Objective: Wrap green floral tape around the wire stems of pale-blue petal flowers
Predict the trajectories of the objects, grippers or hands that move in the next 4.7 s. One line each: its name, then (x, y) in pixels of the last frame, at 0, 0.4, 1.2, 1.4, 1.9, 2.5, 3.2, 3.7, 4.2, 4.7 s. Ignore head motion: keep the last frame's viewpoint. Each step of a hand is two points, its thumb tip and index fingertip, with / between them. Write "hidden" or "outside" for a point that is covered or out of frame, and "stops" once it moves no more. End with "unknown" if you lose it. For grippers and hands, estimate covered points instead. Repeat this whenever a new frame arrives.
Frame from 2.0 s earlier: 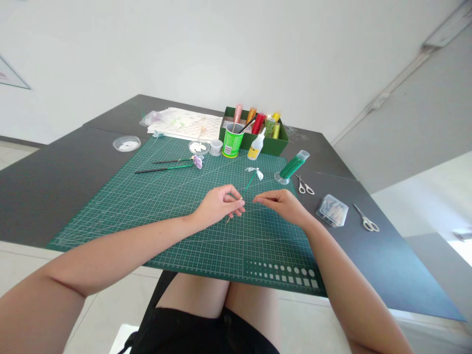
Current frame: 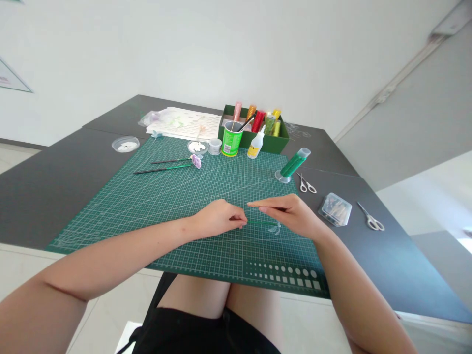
pale-blue petal flower on green wire stem: (267, 224) (273, 236) (254, 183) (253, 180) (250, 178) (256, 183) stops
left hand: (243, 223)/(245, 230) (248, 233)/(249, 238) (244, 200)/(243, 202) (244, 197)/(241, 199) (245, 195)/(241, 198) (246, 202)/(245, 204) (248, 205)/(243, 205) (249, 206)/(247, 206) (248, 207)/(244, 211) (246, 205)/(244, 219)
right hand: (257, 209)/(245, 205) (257, 207)/(246, 205) (257, 204)/(255, 212) (269, 189)/(263, 195) (298, 171)/(294, 176) (246, 191)/(239, 192) (244, 194)/(248, 200) (245, 195)/(250, 201) (242, 197)/(252, 204) (240, 198)/(251, 204)

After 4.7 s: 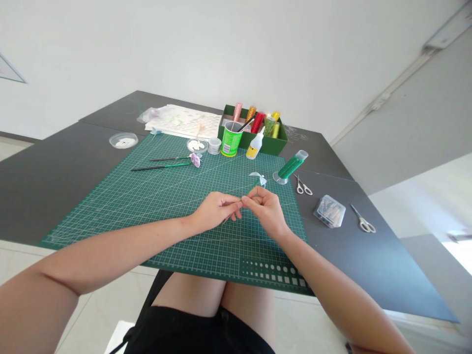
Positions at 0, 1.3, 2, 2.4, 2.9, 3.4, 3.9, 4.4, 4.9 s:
pale-blue petal flower on green wire stem: (254, 185) (256, 184) (256, 196) (268, 235) (270, 231) (256, 179) (249, 174) (202, 144) (196, 133)
left hand: (244, 205)/(241, 218) (247, 203)/(249, 209) (236, 199)/(237, 210) (246, 224)/(246, 226) (245, 223)/(247, 229) (236, 193)/(237, 200) (232, 188)/(235, 192) (203, 155)/(206, 158) (197, 149)/(202, 150)
right hand: (239, 197)/(249, 204) (247, 193)/(250, 198) (258, 210)/(250, 213) (267, 195)/(252, 191) (265, 191)/(252, 187) (261, 199)/(251, 205) (257, 210)/(249, 213) (340, 172)/(339, 161) (352, 183)/(354, 187)

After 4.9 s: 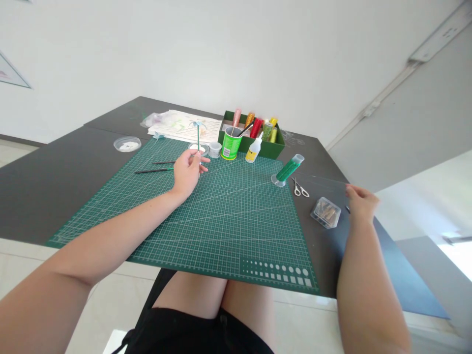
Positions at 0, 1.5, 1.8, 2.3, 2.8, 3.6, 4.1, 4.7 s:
pale-blue petal flower on green wire stem: (198, 138) (245, 170) (256, 194) (262, 227) (266, 209) (251, 183) (246, 181) (246, 188)
left hand: (199, 152)/(203, 154) (231, 186)/(234, 189) (236, 198)/(237, 204) (239, 221)/(238, 226) (240, 208)/(239, 212) (231, 189)/(230, 192) (228, 187)/(227, 189) (228, 192)/(227, 195)
right hand: (346, 185)/(348, 189) (241, 203)/(235, 207) (253, 205)/(243, 205) (257, 197)/(249, 193) (248, 201)/(241, 202) (242, 211)/(235, 210) (242, 216)/(235, 218) (249, 232)/(238, 229)

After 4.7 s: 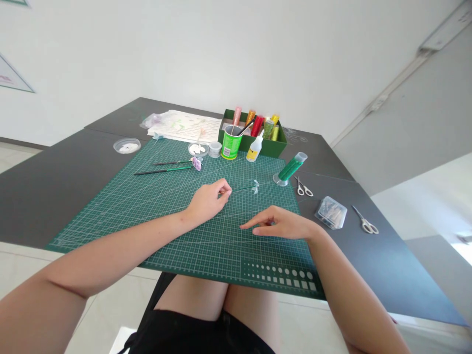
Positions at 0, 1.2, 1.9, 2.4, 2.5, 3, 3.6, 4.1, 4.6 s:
pale-blue petal flower on green wire stem: (247, 188) (272, 218) (254, 181) (232, 161) (232, 160) (235, 161) (254, 180) (251, 179) (254, 195)
left hand: (228, 193)/(228, 196) (247, 220)/(244, 221) (236, 191)/(238, 191) (226, 177)/(226, 177) (225, 176)/(225, 176) (226, 177)/(227, 178) (243, 195)/(241, 196) (237, 190)/(237, 191) (235, 201)/(234, 204)
right hand: (250, 234)/(239, 231) (263, 189)/(247, 200) (256, 216)/(242, 214) (310, 174)/(306, 161) (321, 173)/(322, 159) (353, 183)/(382, 170) (239, 200)/(232, 183) (247, 200)/(237, 198) (249, 209)/(238, 212)

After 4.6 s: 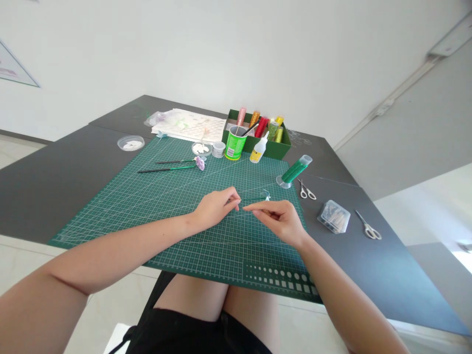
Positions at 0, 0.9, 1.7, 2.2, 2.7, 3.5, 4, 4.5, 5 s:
pale-blue petal flower on green wire stem: (257, 197) (276, 226) (259, 186) (246, 170) (244, 165) (257, 181) (253, 181) (259, 200) (271, 229)
left hand: (238, 202)/(237, 205) (249, 219)/(247, 223) (239, 194)/(241, 194) (232, 182)/(233, 184) (229, 178)/(231, 181) (241, 193)/(242, 194) (237, 190)/(238, 191) (240, 205)/(240, 206) (249, 223)/(248, 226)
right hand: (253, 211)/(241, 213) (268, 198)/(255, 196) (254, 209)/(240, 211) (282, 186)/(272, 182) (338, 184)/(331, 180) (243, 203)/(237, 192) (248, 206)/(240, 205) (262, 207)/(252, 210) (274, 196)/(263, 193)

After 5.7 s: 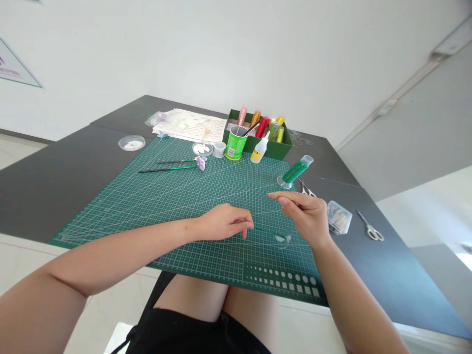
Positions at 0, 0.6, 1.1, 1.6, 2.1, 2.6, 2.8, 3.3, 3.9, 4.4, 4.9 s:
pale-blue petal flower on green wire stem: (273, 234) (282, 235) (256, 178) (251, 179) (258, 205) (271, 227) (275, 232) (280, 240) (256, 176) (249, 171) (240, 163)
left hand: (252, 227)/(249, 234) (256, 229)/(252, 233) (243, 192)/(239, 197) (234, 185)/(233, 192) (241, 204)/(238, 211) (248, 221)/(248, 225) (249, 225)/(249, 230) (251, 232)/(250, 238) (239, 191)/(238, 193) (238, 186)/(238, 189) (235, 180)/(233, 183)
right hand: (275, 197)/(266, 196) (267, 193)/(259, 193) (257, 208)/(252, 213) (259, 221)/(257, 225) (262, 235)/(253, 237) (279, 206)/(271, 205) (278, 200)/(268, 198) (266, 197)/(257, 196) (256, 208)/(249, 212) (274, 188)/(267, 194) (322, 178)/(323, 185)

